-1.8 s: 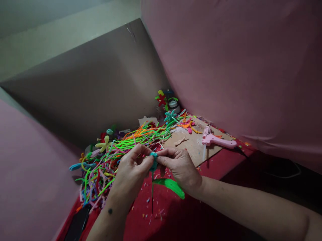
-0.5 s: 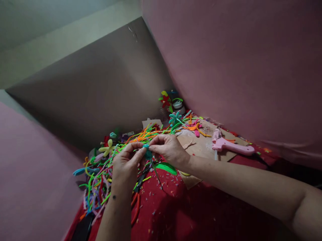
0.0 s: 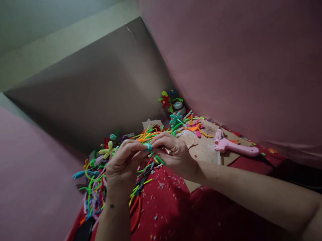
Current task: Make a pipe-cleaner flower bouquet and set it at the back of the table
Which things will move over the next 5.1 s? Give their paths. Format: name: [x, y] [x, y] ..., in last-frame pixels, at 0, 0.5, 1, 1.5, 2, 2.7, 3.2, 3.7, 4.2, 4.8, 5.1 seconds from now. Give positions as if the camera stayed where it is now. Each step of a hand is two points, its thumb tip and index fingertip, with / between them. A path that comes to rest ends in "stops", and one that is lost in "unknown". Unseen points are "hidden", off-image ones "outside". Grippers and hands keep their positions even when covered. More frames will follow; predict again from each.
teal pipe-cleaner tulip: [148, 147] [150, 150] [151, 152] stops
left hand: [148, 152]/[147, 150] [148, 158]/[149, 156] [150, 160]/[151, 157] [151, 160]/[151, 157] [152, 160]/[153, 158] [152, 160]/[152, 154] [151, 159]/[152, 158] [154, 160]/[153, 158] [154, 161]/[154, 160] stops
right hand: [154, 148]/[151, 151] [157, 154]/[154, 159] [158, 157]/[156, 163] [158, 156]/[157, 163] [158, 156]/[158, 163] [159, 155]/[159, 162] [160, 154]/[159, 161] [160, 155]/[159, 162] stops

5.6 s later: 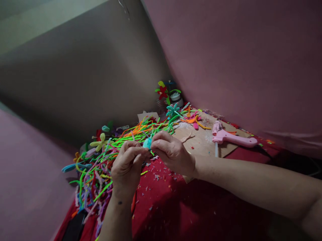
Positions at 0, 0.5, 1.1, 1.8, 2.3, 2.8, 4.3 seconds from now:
teal pipe-cleaner tulip: [147, 143] [148, 143] [148, 144] [148, 144] [147, 143] [147, 143] [160, 119]
left hand: [146, 153]/[148, 154] [147, 153]/[148, 154] [147, 153]/[148, 152] [148, 153]/[148, 152] [147, 152]/[148, 151] [147, 153]/[146, 151] [153, 150]/[153, 151]
right hand: [156, 148]/[152, 155] [155, 147]/[153, 155] [155, 147]/[152, 154] [154, 147]/[152, 154] [154, 146]/[151, 153] [154, 146]/[152, 153] [166, 117]/[169, 114]

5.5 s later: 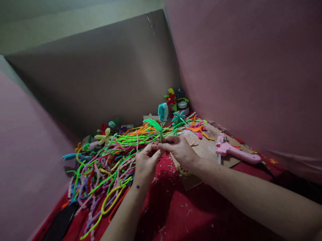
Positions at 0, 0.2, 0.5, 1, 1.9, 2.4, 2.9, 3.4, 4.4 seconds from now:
teal pipe-cleaner tulip: [163, 115] [166, 112] [155, 115] [149, 118] [162, 119] [156, 117] [146, 121] [140, 122] [144, 118]
teal open-petal pipe-cleaner flower: [179, 118] [179, 118] [179, 118] [179, 118] [179, 118] [179, 118] [179, 118] [175, 119] [164, 122]
left hand: [165, 150]/[163, 152] [165, 150]/[164, 153] [167, 151]/[166, 158] [165, 150]/[165, 156] [168, 154]/[168, 157] [166, 152]/[166, 154] [162, 148]/[163, 154] stops
right hand: [157, 145]/[162, 149] [160, 142]/[159, 143] [160, 145]/[160, 148] [176, 118]/[181, 125] unknown

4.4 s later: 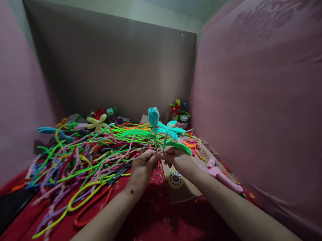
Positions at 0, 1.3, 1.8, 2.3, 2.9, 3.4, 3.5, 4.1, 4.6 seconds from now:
teal pipe-cleaner tulip: [153, 119] [151, 122] [151, 117] [146, 114] [153, 114] [178, 124] [177, 124] [142, 112] [141, 112]
teal open-petal pipe-cleaner flower: [168, 130] [161, 135] [161, 132] [156, 129] [163, 127] [170, 133] [170, 132] [151, 123] [150, 123]
pink pipe-cleaner lily: hidden [179, 127] [179, 127] [179, 127] [179, 127] [179, 127] [179, 127] [179, 127] [181, 115]
left hand: [160, 153]/[160, 161] [162, 157]/[161, 164] [161, 156]/[160, 163] [162, 156]/[160, 159] [164, 157]/[165, 159] [162, 160]/[166, 161] [162, 160]/[165, 161] [156, 152]/[149, 161] [154, 151]/[148, 160]
right hand: [158, 154]/[165, 162] [157, 158]/[154, 164] [161, 163]/[158, 166] [158, 166]/[155, 164] [155, 167]/[158, 169] [154, 168]/[160, 172] [153, 168]/[159, 173] [181, 133]/[181, 132] [185, 128]/[185, 127]

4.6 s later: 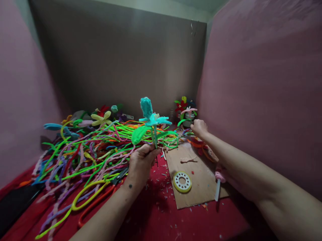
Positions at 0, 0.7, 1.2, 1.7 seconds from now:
teal pipe-cleaner tulip: [147, 109] [139, 110] [153, 111] [159, 112]
teal open-petal pipe-cleaner flower: [155, 121] [151, 121] [162, 124] [163, 124]
pink pipe-cleaner lily: [189, 112] [209, 116] [196, 131] [194, 135]
left hand: [160, 150]/[154, 160] [161, 150]/[157, 157] [166, 154]/[160, 163] [168, 156]/[164, 162]
right hand: [192, 126]/[192, 126] [180, 135]/[180, 139] [171, 150]/[174, 154] [171, 152]/[170, 154]

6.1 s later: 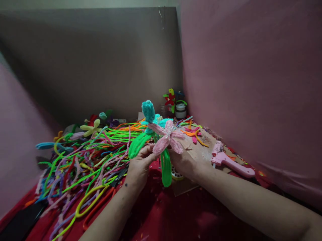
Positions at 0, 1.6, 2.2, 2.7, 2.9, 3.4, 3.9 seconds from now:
teal pipe-cleaner tulip: [148, 112] [126, 103] [124, 108] [108, 107] [110, 110] [117, 108] [114, 104]
teal open-petal pipe-cleaner flower: [158, 123] [140, 113] [135, 116] [117, 119] [122, 119] [127, 116] [131, 112]
pink pipe-cleaner lily: [168, 136] [144, 118] [141, 117] [124, 113] [124, 114] [130, 115] [133, 114]
yellow and white tape roll: [177, 174] [177, 174] [172, 162] [153, 149] [151, 152] [157, 156] [159, 154]
left hand: [159, 152]/[159, 149] [153, 149]/[153, 151] [151, 147]/[151, 149] [142, 143]/[142, 145] [140, 142]/[142, 144] [145, 144]/[148, 146] [145, 144]/[147, 147]

